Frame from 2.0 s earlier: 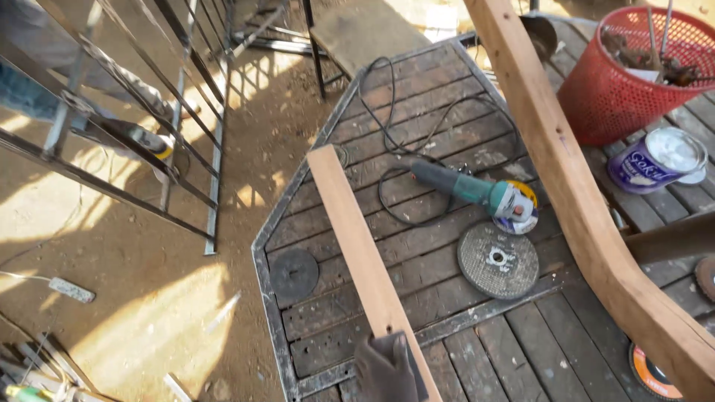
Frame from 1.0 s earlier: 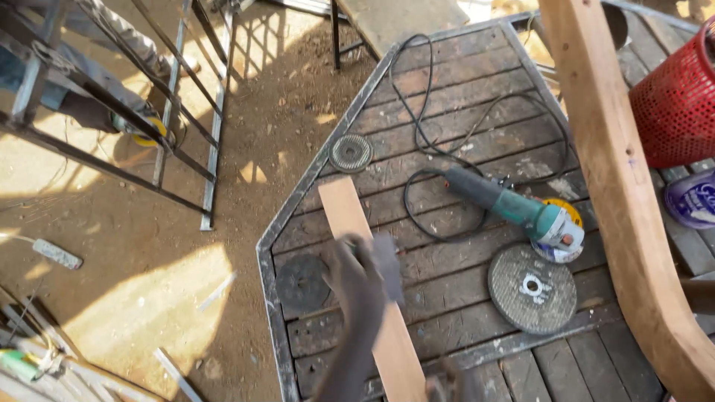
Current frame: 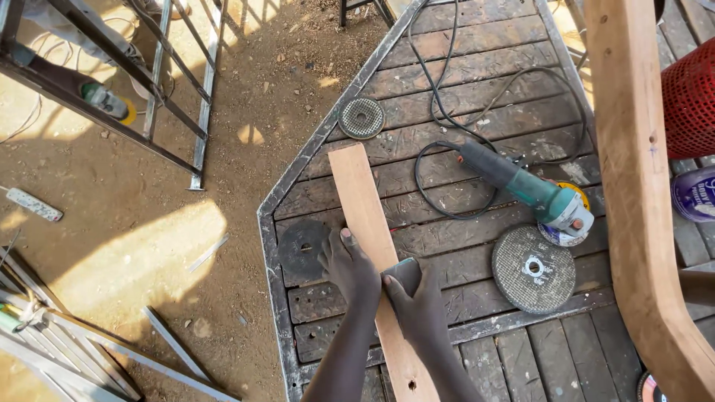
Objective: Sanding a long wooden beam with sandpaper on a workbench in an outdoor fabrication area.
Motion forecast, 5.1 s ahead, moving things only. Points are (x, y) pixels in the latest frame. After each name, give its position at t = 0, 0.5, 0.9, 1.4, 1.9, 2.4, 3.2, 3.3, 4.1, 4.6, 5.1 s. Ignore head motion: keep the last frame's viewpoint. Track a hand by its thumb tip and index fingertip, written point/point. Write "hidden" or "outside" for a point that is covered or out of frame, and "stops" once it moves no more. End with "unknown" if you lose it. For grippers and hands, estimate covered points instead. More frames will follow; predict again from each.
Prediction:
long straight wooden beam: (393, 335) (398, 338) (396, 337) (394, 338) (394, 348) (392, 344) (398, 320) (397, 328) (397, 309) (397, 322) (401, 320)
folded dark sandpaper: (403, 275) (400, 237) (405, 238) (412, 242) (413, 265) (412, 253) (384, 167) (380, 158) (388, 178) (387, 154) (394, 195)
left hand: (344, 233)/(342, 232) (346, 225)/(348, 219) (355, 230)/(348, 218) (355, 232)/(351, 221) (354, 236)/(349, 223) (355, 232)/(348, 218) (362, 239)/(352, 222) (361, 236)/(351, 219) (364, 239)/(356, 220) (363, 234)/(354, 217) (366, 239)/(354, 221)
right hand: (389, 279)/(412, 282) (377, 226)/(410, 210) (389, 238)/(412, 233) (393, 236)/(424, 237) (395, 260)/(426, 261) (394, 245)/(427, 244) (371, 163)/(388, 169) (366, 149)/(388, 148) (372, 173)/(397, 174) (370, 146)/(386, 148) (388, 187)/(393, 188)

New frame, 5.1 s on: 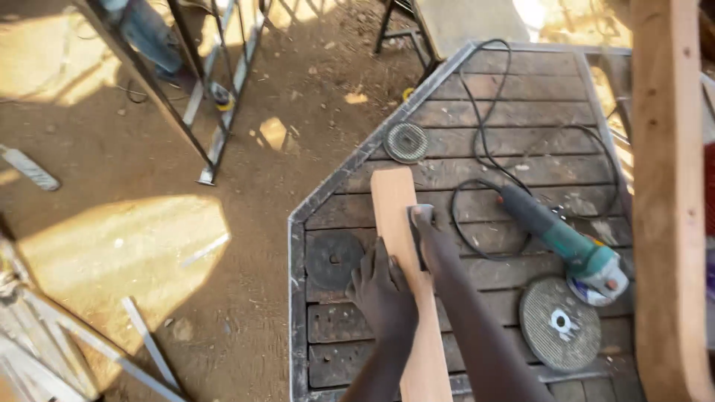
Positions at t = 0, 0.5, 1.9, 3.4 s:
long straight wooden beam: (427, 352) (423, 352) (422, 375) (423, 393)
folded dark sandpaper: (420, 221) (413, 183) outside outside
left hand: (392, 261)/(380, 241) (390, 258)/(381, 237) (382, 248)/(372, 229) (403, 351)/(394, 322)
right hand: (417, 211)/(418, 213) (404, 173)/(413, 179) outside outside/(466, 397)

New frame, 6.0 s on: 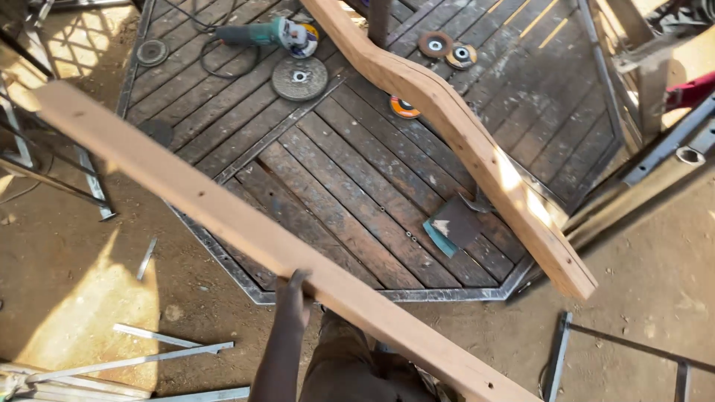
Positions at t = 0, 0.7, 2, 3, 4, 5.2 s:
long straight wooden beam: (285, 251) (301, 309) hidden hidden hidden hidden
folded dark sandpaper: hidden (494, 376) outside hidden hidden hidden
left hand: (313, 270)/(299, 266) (398, 361)/(384, 326) unknown
right hand: outside (524, 377)/(490, 358) outside unknown

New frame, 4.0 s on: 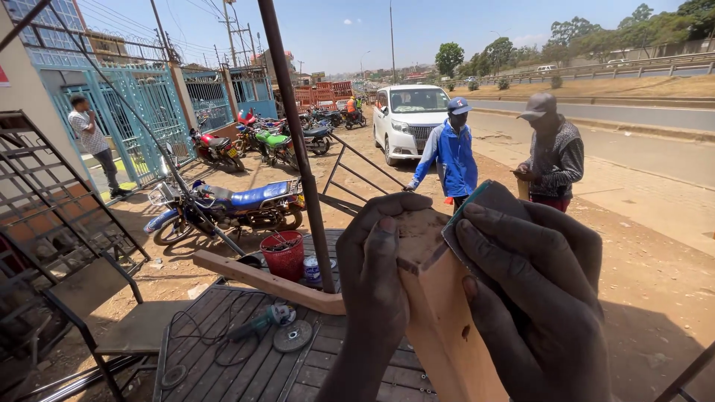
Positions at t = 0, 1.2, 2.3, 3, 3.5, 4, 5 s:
long straight wooden beam: (445, 329) (468, 347) (453, 389) (394, 336) (376, 334) (513, 361) (668, 364)
folded dark sandpaper: (483, 223) (512, 229) (560, 233) (437, 231) (382, 230) (500, 214) (711, 197)
left hand: (391, 222)/(423, 206) (393, 225)/(422, 204) (356, 271)/(386, 239) (335, 249)/(360, 223) (301, 239)/(320, 219) (405, 238)/(422, 209) (577, 247)/(589, 215)
right hand: (471, 274)/(460, 227) (522, 257)/(501, 220) (573, 242)/(565, 190) (446, 257)/(494, 211) (360, 289)/(413, 229) (465, 293)/(504, 179) outside/(683, 148)

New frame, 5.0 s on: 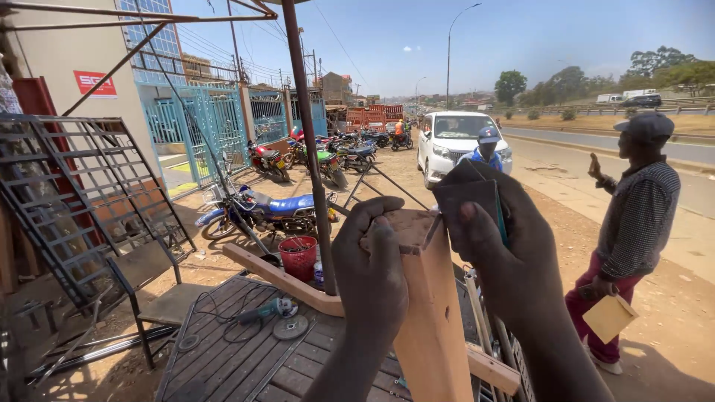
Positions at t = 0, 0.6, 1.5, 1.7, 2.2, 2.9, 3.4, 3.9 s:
long straight wooden beam: (430, 313) (443, 308) (412, 314) (412, 324) (429, 325) (427, 326) (423, 327) (417, 318)
folded dark sandpaper: (469, 201) (480, 204) (430, 215) (432, 189) (459, 176) (450, 164) (451, 166) (443, 174)
left hand: (379, 226)/(402, 209) (424, 200)/(446, 191) (380, 211)/(408, 197) (378, 212)/(406, 199) (399, 207)/(425, 194) (396, 203)/(424, 195) (395, 208)/(423, 194) (382, 204)/(410, 191)
right hand: (469, 206)/(467, 169) (472, 200)/(464, 172) (429, 209)/(426, 167) (434, 193)/(435, 158) (463, 187)/(468, 146) (457, 172)/(457, 138) (456, 168)/(458, 134) (444, 177)/(447, 143)

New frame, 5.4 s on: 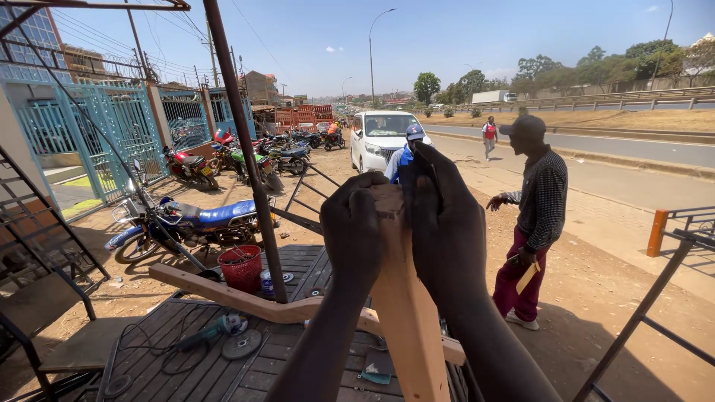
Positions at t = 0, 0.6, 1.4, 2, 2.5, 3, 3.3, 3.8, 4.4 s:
long straight wooden beam: (407, 301) (411, 312) (402, 310) (401, 315) (403, 314) (403, 319) (403, 320) (411, 326) (405, 307)
folded dark sandpaper: (414, 173) (416, 172) (414, 177) (403, 165) (408, 187) (405, 229) (413, 225) (435, 187) (461, 197)
left hand: (360, 195)/(386, 185) (364, 195)/(394, 191) (357, 197)/(384, 185) (351, 205)/(379, 191) (359, 197)/(385, 187) (361, 197)/(387, 184) (364, 201)/(389, 188) (367, 209)/(398, 199) (361, 214)/(393, 198)
right hand: (424, 178)/(419, 147) (417, 176)/(415, 143) (425, 177)/(421, 143) (408, 165)/(407, 132) (412, 185)/(404, 151) (417, 220)/(406, 178) (423, 220)/(413, 182) (444, 185)/(436, 155) (459, 185)/(449, 172)

